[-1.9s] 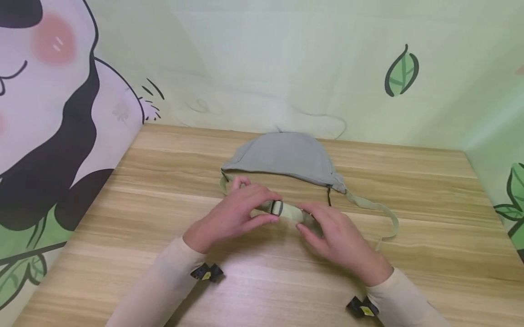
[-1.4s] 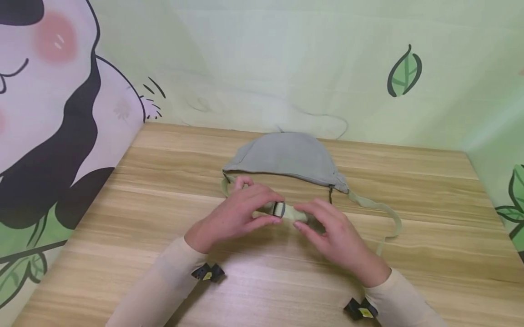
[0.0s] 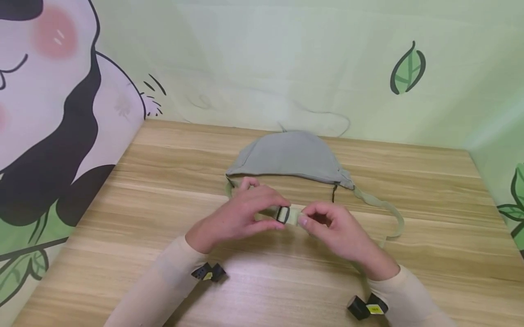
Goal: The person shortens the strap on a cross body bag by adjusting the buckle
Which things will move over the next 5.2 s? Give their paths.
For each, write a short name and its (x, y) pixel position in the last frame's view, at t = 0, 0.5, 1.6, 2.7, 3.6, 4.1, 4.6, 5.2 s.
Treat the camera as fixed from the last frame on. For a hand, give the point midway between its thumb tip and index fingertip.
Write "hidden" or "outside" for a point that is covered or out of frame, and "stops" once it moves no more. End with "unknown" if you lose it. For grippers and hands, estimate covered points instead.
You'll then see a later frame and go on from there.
right hand: (294, 216) (293, 216) (296, 225) (299, 225) (292, 224) (297, 228) (296, 229) (289, 226)

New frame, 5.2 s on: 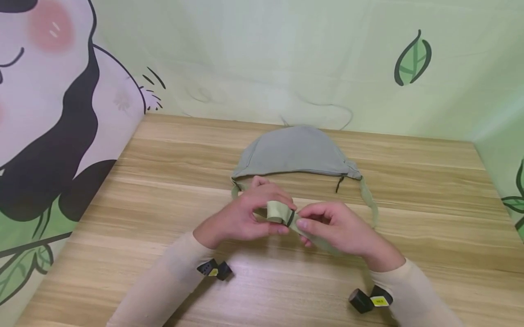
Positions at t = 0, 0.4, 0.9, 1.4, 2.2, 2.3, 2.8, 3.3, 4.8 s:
right hand: (292, 221) (300, 225) (304, 223) (298, 220) (296, 212) (299, 212) (308, 220) (302, 218) (292, 206)

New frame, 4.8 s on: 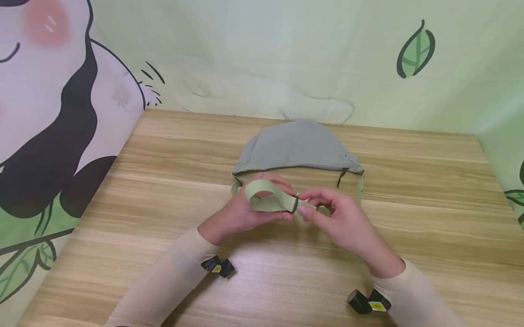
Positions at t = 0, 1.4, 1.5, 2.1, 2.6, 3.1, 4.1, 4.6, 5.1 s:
left hand: (287, 204) (283, 199) (283, 199) (273, 198) (262, 196) (252, 195) (262, 204) (247, 201) (234, 202)
right hand: (293, 202) (292, 203) (294, 202) (300, 207) (308, 204) (315, 200) (308, 203) (311, 205) (313, 209)

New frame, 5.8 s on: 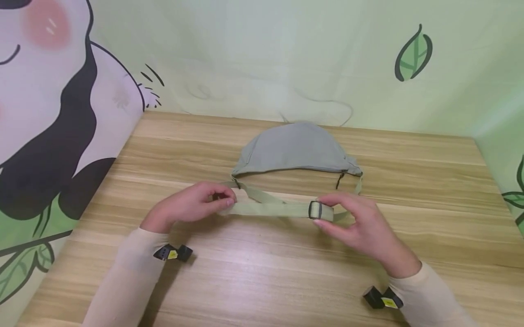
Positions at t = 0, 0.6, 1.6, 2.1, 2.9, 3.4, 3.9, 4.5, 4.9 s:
left hand: (234, 200) (278, 210) (285, 209) (287, 217) (291, 216) (293, 219) (288, 213) (286, 212) (290, 215)
right hand: (310, 210) (299, 210) (310, 208) (310, 213) (306, 214) (299, 216) (307, 211) (309, 216) (305, 217)

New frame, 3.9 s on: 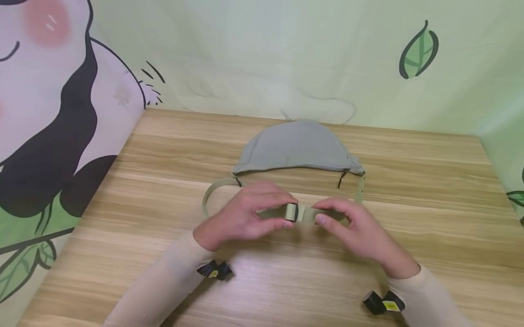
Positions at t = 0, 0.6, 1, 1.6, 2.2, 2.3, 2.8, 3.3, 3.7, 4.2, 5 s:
grey cross body bag with green strap: (298, 148) (295, 151) (294, 152) (294, 154) (293, 153) (294, 153) (293, 155) (293, 156) stops
right hand: (308, 211) (311, 216) (306, 217) (300, 216) (312, 216) (311, 216) (312, 217) (304, 216) (305, 211) (315, 219) (303, 221)

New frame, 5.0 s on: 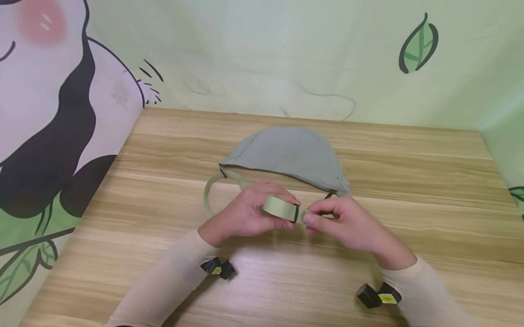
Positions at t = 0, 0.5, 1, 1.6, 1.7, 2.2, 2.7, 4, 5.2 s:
left hand: (289, 215) (284, 208) (286, 209) (293, 213) (293, 213) (291, 215) (291, 216) (291, 208) (293, 204)
right hand: (300, 218) (310, 214) (313, 214) (307, 214) (305, 213) (302, 214) (299, 213) (304, 209) (295, 210)

